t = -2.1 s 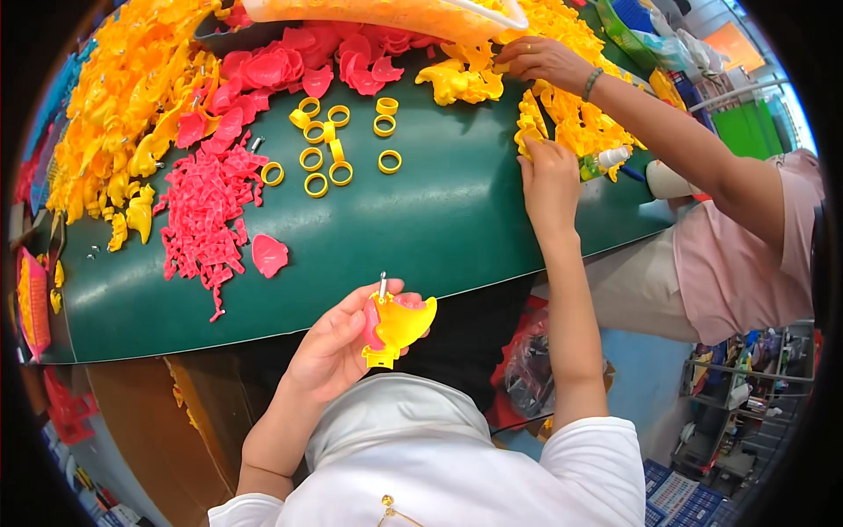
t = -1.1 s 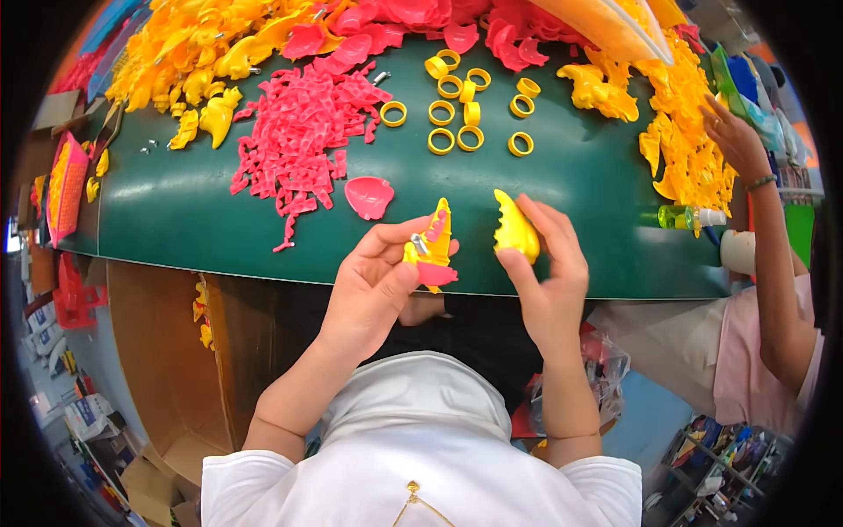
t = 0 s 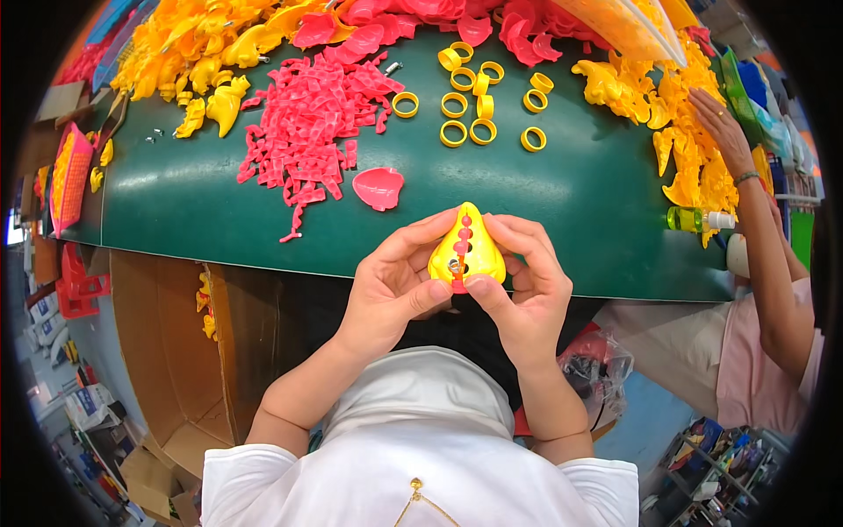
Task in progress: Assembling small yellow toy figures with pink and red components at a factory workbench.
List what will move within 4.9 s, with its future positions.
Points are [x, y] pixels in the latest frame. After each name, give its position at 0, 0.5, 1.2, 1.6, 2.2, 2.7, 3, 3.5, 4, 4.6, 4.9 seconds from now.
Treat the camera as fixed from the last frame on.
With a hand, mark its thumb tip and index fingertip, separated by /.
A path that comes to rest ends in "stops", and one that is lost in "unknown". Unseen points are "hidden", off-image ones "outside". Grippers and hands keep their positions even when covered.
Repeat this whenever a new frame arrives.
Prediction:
yellow toy body with pink insert and metal pin: [453, 250] [449, 238] [468, 254] [473, 247] [560, 124] [610, 147] [588, 191] [503, 230] [491, 229] [459, 237] [414, 278]
yellow toy half shell: [483, 250] [473, 238] [474, 235] [480, 229] hidden hidden hidden hidden hidden hidden hidden
yellow plastic ring: [533, 138] [533, 138] [533, 138] [533, 138] [533, 138] [517, 186] [505, 217] [460, 236] [457, 240] hidden hidden
left hand: [452, 290]/[450, 215] [462, 276]/[440, 198] [463, 263]/[452, 230] [468, 262]/[457, 229] [478, 263]/[481, 229] [519, 167]/[541, 141] [494, 237]/[500, 207] [455, 258]/[459, 221] [446, 258]/[446, 190] [435, 255]/[445, 204] [389, 256]/[400, 246]
right hand: [463, 281]/[485, 223] [457, 276]/[463, 213] [483, 264]/[484, 227] [465, 290]/[483, 219] [555, 145]/[573, 104] [614, 165]/[624, 136] [588, 209]/[596, 168] [492, 267]/[512, 201] [475, 264]/[486, 201] [454, 264]/[466, 208] [418, 298]/[417, 253]

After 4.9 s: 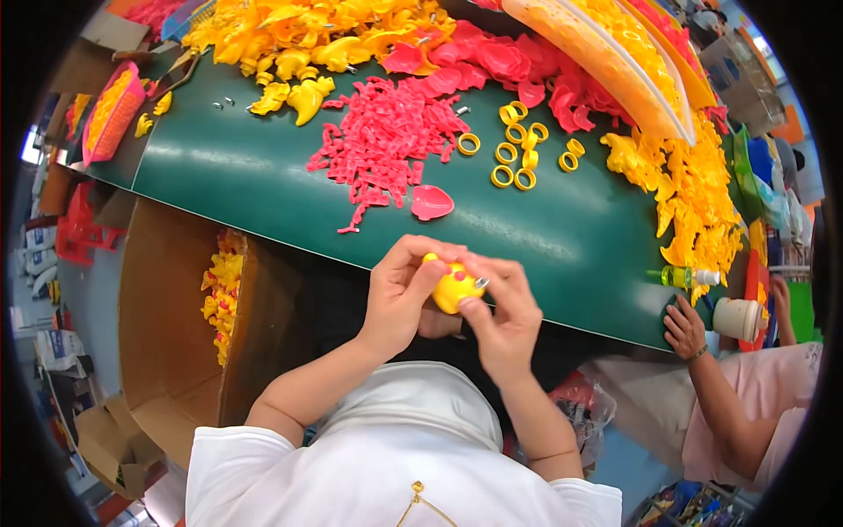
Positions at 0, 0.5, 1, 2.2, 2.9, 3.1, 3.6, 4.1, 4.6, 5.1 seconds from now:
pink curved shell piece: [431, 203] [431, 203] [452, 224] [509, 255] [471, 244] [471, 245] [467, 246] [462, 251] [452, 232] [467, 238]
yellow toy half shell with metal pin: [270, 99] [270, 99] [276, 97] [474, 268] [457, 262] [456, 262] [452, 258] [458, 268] [458, 253] [470, 253]
left hand: [440, 262]/[449, 256] [197, 258]/[210, 280] [279, 110]/[268, 100] [457, 297]/[465, 283] [455, 296]/[451, 285] [455, 297]/[449, 286] [453, 292]/[447, 285] [462, 293]/[457, 285] [442, 278]/[456, 252] [454, 283]/[466, 261]
right hand: [453, 304]/[461, 266] [442, 216]/[453, 188] [458, 229]/[465, 221] [510, 253]/[514, 240] [476, 249]/[479, 239] [477, 249]/[480, 238] [481, 256]/[481, 235] [478, 267]/[476, 239] [456, 164]/[465, 158] [497, 212]/[496, 195]

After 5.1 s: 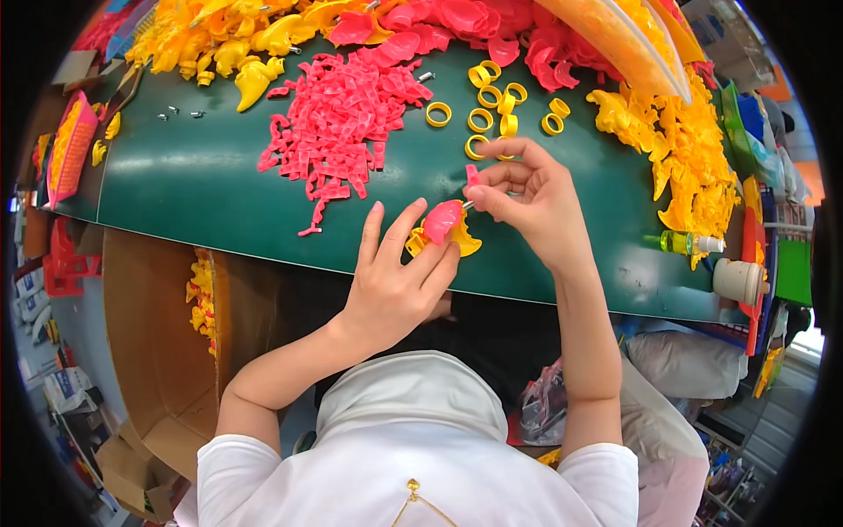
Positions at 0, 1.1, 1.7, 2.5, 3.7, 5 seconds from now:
pink curved shell piece: [443, 220] [440, 213] [441, 216] [471, 207] [465, 275] hidden
yellow toy half shell with metal pin: [448, 237] [444, 230] [442, 232] [475, 230] [468, 246] [471, 259]
small pink lever piece: [473, 177] [464, 218] [467, 216] [503, 217] [456, 227] [481, 248]
yellow toy half shell: hidden hidden hidden hidden [537, 222] [496, 261]
left hand: [434, 272]/[444, 247] [436, 265]/[449, 245] [439, 266]/[449, 246] [463, 306]/[474, 283] [448, 262]/[458, 199] [477, 290]/[475, 208]
right hand: [473, 191]/[469, 169] [477, 232]/[478, 225] [475, 232]/[482, 227] [506, 241]/[510, 225] [532, 222]/[563, 199] [470, 301]/[493, 231]

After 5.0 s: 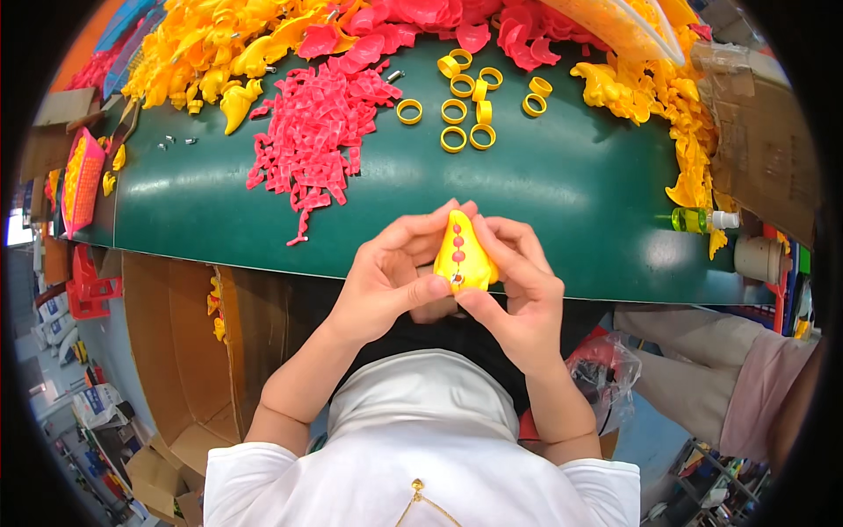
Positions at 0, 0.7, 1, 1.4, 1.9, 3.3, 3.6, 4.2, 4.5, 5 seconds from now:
yellow toy half shell with metal pin: [448, 256] [460, 253] [512, 180] [500, 116] [477, 118] hidden hidden hidden hidden hidden
small pink lever piece: [458, 244] [455, 245] [478, 181] [503, 107] [480, 111] hidden hidden hidden hidden hidden
yellow toy half shell: [476, 256] [464, 232] hidden hidden hidden hidden hidden hidden hidden hidden
yellow toy half shell: [237, 103] [237, 103] [237, 103] [237, 103] [237, 103] [237, 103] [237, 103] [237, 103] [240, 99] [317, 176]
small metal pin: [190, 141] [190, 141] [190, 141] [190, 141] [190, 141] [190, 141] [190, 141] [346, 154] [479, 186] [562, 163]
left hand: [454, 288]/[451, 202] [449, 266]/[438, 232] [462, 245]/[442, 176] [457, 234]/[457, 213] [446, 221]/[445, 194] [226, 302]/[223, 300] [228, 287]/[224, 287] [209, 287]/[204, 286] [236, 129]/[237, 92] [285, 183]/[314, 112]
right hand: [450, 299]/[470, 225] [460, 281]/[475, 211] [500, 215]/[510, 149] [493, 141]/[500, 95] [478, 147]/[490, 99] [471, 128]/[465, 98] [264, 154]/[253, 133] [266, 223]/[269, 210] [487, 188]/[488, 179] [568, 166]/[563, 149]

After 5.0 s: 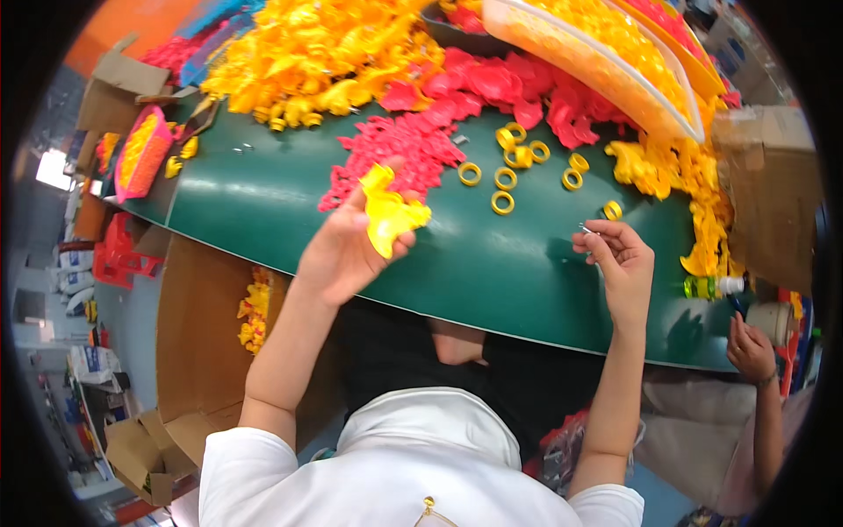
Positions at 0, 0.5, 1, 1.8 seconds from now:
yellow toy half shell: [389, 213] [510, 293] stops
small metal pin: [586, 231] [547, 288] [533, 274] [533, 279]
left hand: [363, 213]/[391, 159] [501, 317]/[512, 280] [498, 319]/[494, 304] [498, 318]/[495, 303]
right hand: [592, 233]/[589, 219] [553, 294]/[549, 284] [535, 272]/[532, 274] [537, 276]/[535, 281]

